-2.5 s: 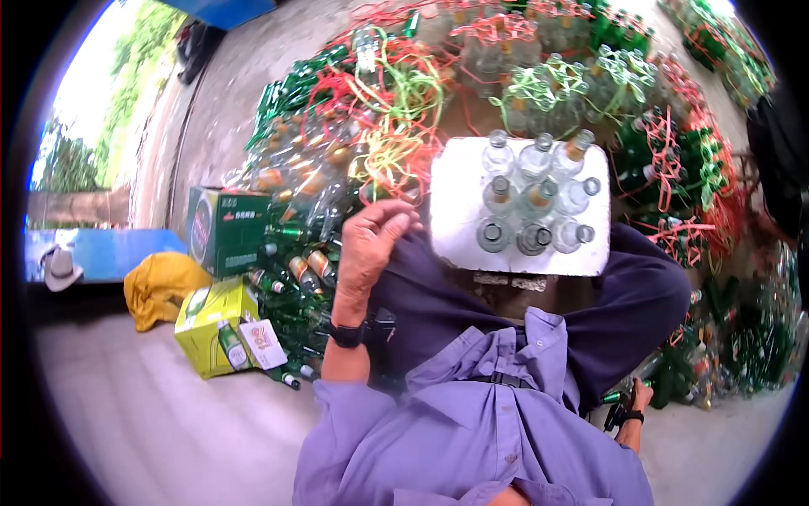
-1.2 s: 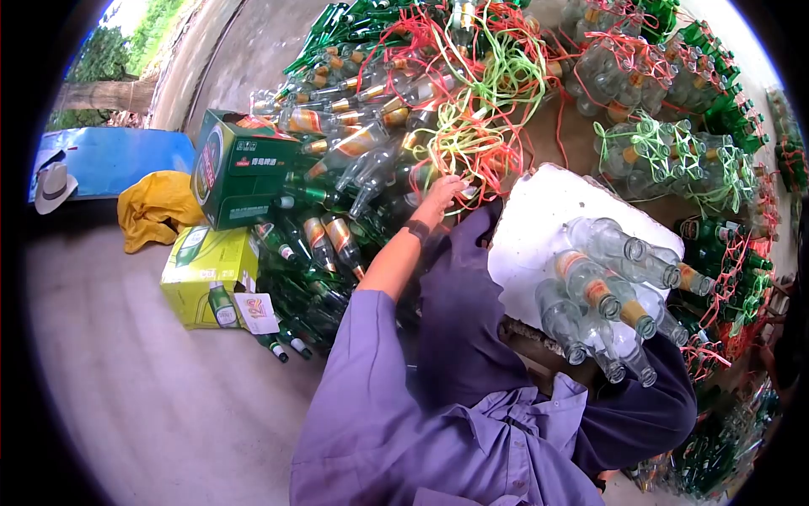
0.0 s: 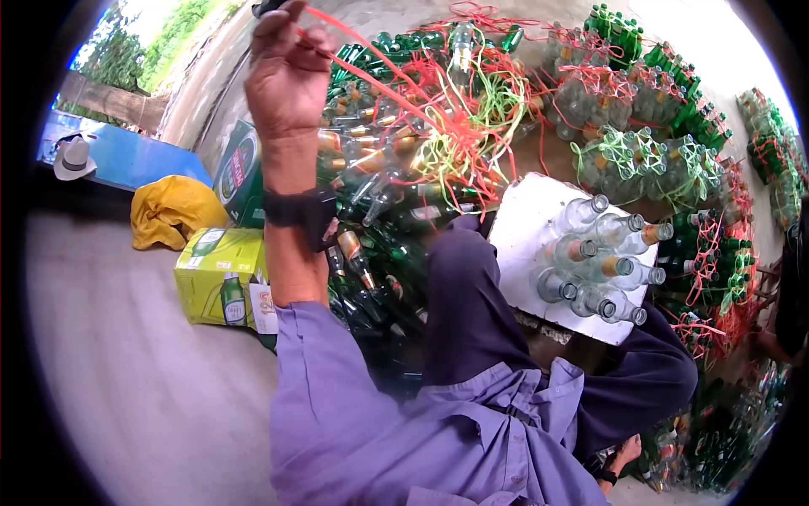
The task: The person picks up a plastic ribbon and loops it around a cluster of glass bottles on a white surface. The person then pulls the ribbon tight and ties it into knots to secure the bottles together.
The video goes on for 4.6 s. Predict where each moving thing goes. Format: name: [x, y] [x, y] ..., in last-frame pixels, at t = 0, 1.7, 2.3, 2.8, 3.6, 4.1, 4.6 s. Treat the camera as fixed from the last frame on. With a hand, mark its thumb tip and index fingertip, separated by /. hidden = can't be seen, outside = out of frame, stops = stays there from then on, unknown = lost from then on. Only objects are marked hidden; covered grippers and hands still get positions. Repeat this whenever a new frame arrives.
red plastic ribbon: [379, 78] [442, 293] [495, 274] [499, 279] [531, 321] [523, 312] [529, 320]
left hand: [278, 30]/[275, 13] [172, 71]/[139, 52] [311, 145]/[322, 134] [378, 231]/[382, 220] [531, 326]/[544, 318] [516, 284]/[518, 277] [520, 313]/[558, 294]
right hand: [637, 425]/[636, 425] [510, 302]/[497, 298] [599, 322]/[581, 315] [589, 318]/[567, 298] [581, 322]/[556, 298] [569, 332]/[545, 308] [575, 332]/[550, 313]

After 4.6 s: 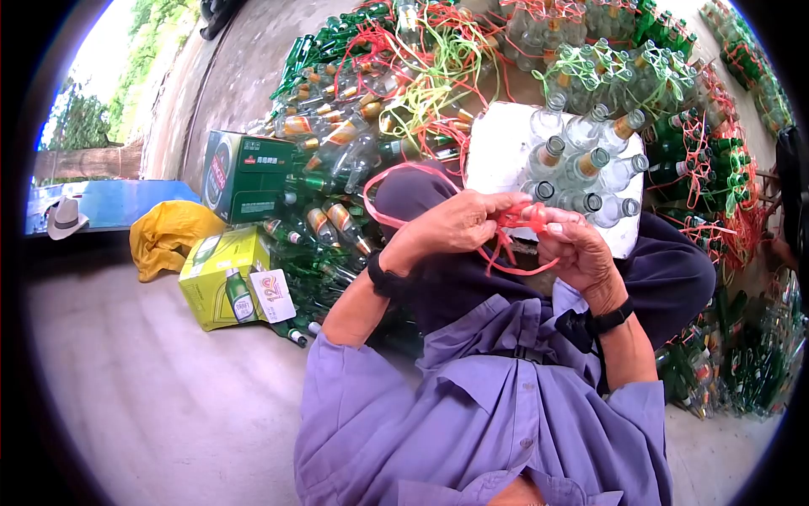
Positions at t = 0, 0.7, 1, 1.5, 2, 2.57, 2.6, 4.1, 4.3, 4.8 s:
red plastic ribbon: [506, 224] [503, 248] [494, 238] [479, 217] [440, 201] [440, 204] [444, 205] [450, 214] [451, 213] [449, 226]
left hand: [495, 220]/[530, 193] [508, 240]/[521, 232] [495, 219]/[496, 215] [459, 193]/[466, 181] [373, 123]/[389, 131] [374, 102]/[400, 113] [377, 102]/[405, 114] [351, 147]/[363, 137] [352, 153]/[361, 133] [320, 129]/[328, 148]
right hand: [556, 224]/[525, 211] [531, 236]/[520, 249] [527, 238]/[510, 243] [537, 245]/[518, 225] [537, 265]/[526, 261] [533, 259]/[543, 226] [533, 257]/[542, 223] [499, 223]/[483, 230] [499, 222]/[483, 238] [479, 234]/[480, 262]

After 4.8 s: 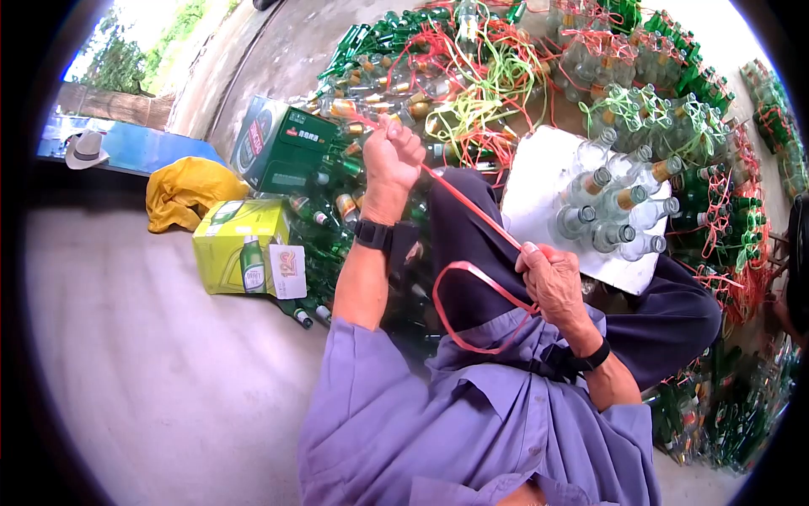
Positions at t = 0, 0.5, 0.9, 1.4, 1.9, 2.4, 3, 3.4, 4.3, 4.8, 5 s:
red plastic ribbon: [499, 230] [504, 241] [524, 290] [560, 235] [621, 179] [696, 157] [591, 288] [576, 292] [548, 233] [549, 225] [551, 223]
left hand: [386, 113]/[393, 132] [401, 120]/[388, 105] [541, 271]/[532, 249] [491, 171]/[479, 174] [497, 52]/[480, 66] [569, 56]/[553, 65] [555, 173]/[552, 182] [536, 211]/[535, 220] [551, 239]/[549, 244] [551, 232]/[552, 241] [552, 232]/[552, 240]
right hand: [528, 243]/[522, 270] [524, 249]/[520, 272] [541, 262]/[537, 278] [585, 261]/[577, 282] [645, 264]/[633, 273] [733, 234]/[724, 230] [645, 234]/[642, 234] [627, 249]/[626, 254] [573, 251]/[566, 254] [568, 250]/[560, 251] [566, 252]/[559, 251]

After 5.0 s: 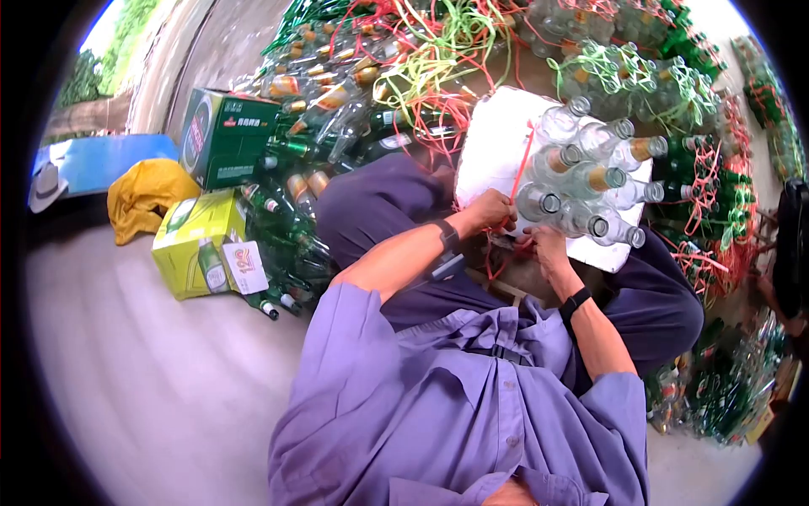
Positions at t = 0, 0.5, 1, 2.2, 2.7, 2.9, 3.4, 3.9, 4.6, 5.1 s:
red plastic ribbon: [513, 196] [514, 200] [513, 203] [520, 180] [522, 185] [516, 197] [517, 207] stops
left hand: [514, 208]/[515, 216] [512, 216]/[512, 220] [521, 218]/[520, 224] [548, 214]/[547, 187] [529, 217]/[523, 214] [516, 218]/[511, 220] [523, 216]/[516, 222] [525, 227]/[522, 233] [518, 217]/[514, 222] [519, 211]/[513, 214]
right hand: [532, 228]/[524, 226] [525, 226]/[517, 223] [525, 222]/[517, 220] [525, 230]/[519, 236] [522, 227]/[518, 242] [520, 226]/[515, 242] [515, 256]/[520, 259] [468, 249]/[467, 245] [511, 222]/[506, 224] [514, 225]/[507, 230]

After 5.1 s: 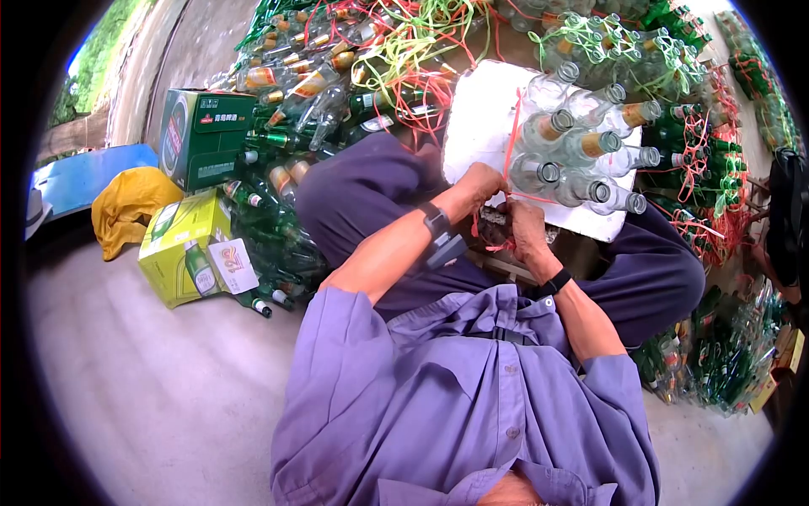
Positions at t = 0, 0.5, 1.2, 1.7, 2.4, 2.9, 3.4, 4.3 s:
right hand: [506, 199]/[499, 204] [497, 201]/[490, 210] [521, 194]/[515, 199] [529, 190]/[521, 189] [524, 210]/[519, 192] [534, 199]/[526, 193] [540, 220]/[536, 218] [512, 218]/[515, 223]

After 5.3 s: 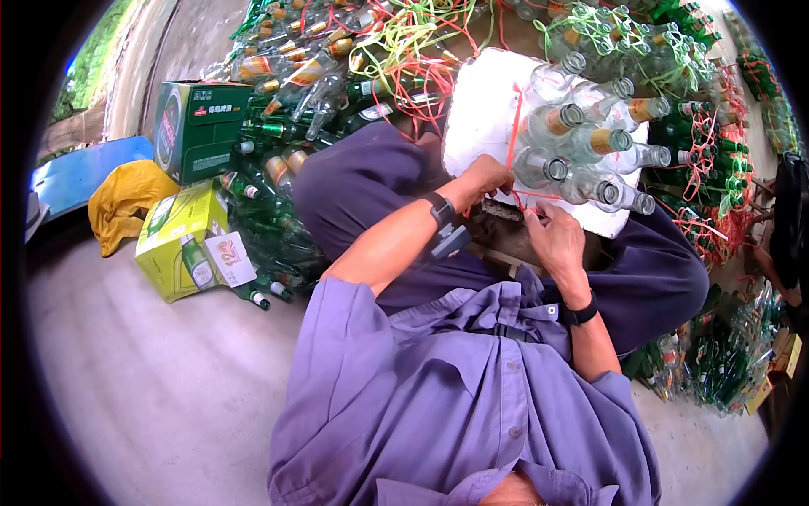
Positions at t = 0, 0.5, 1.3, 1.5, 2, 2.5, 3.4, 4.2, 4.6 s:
red plastic ribbon: [511, 175] [509, 170] [503, 169] [508, 166] [511, 147] [511, 148] [511, 158] [511, 162] [511, 166]
left hand: [512, 184]/[506, 187] [510, 184]/[507, 188] [502, 151]/[496, 152] [508, 137]/[501, 136] [508, 137]/[503, 136] [508, 140]/[501, 134] [505, 163]/[500, 162] [499, 168]/[499, 167] [504, 177]/[504, 179]
right hand: [529, 214]/[541, 209] [511, 195]/[518, 190] [497, 194]/[492, 196] [508, 203]/[504, 202] [525, 195]/[522, 201] [526, 195]/[523, 202] [525, 194]/[520, 197] [517, 198]/[510, 204] [490, 198]/[483, 210]

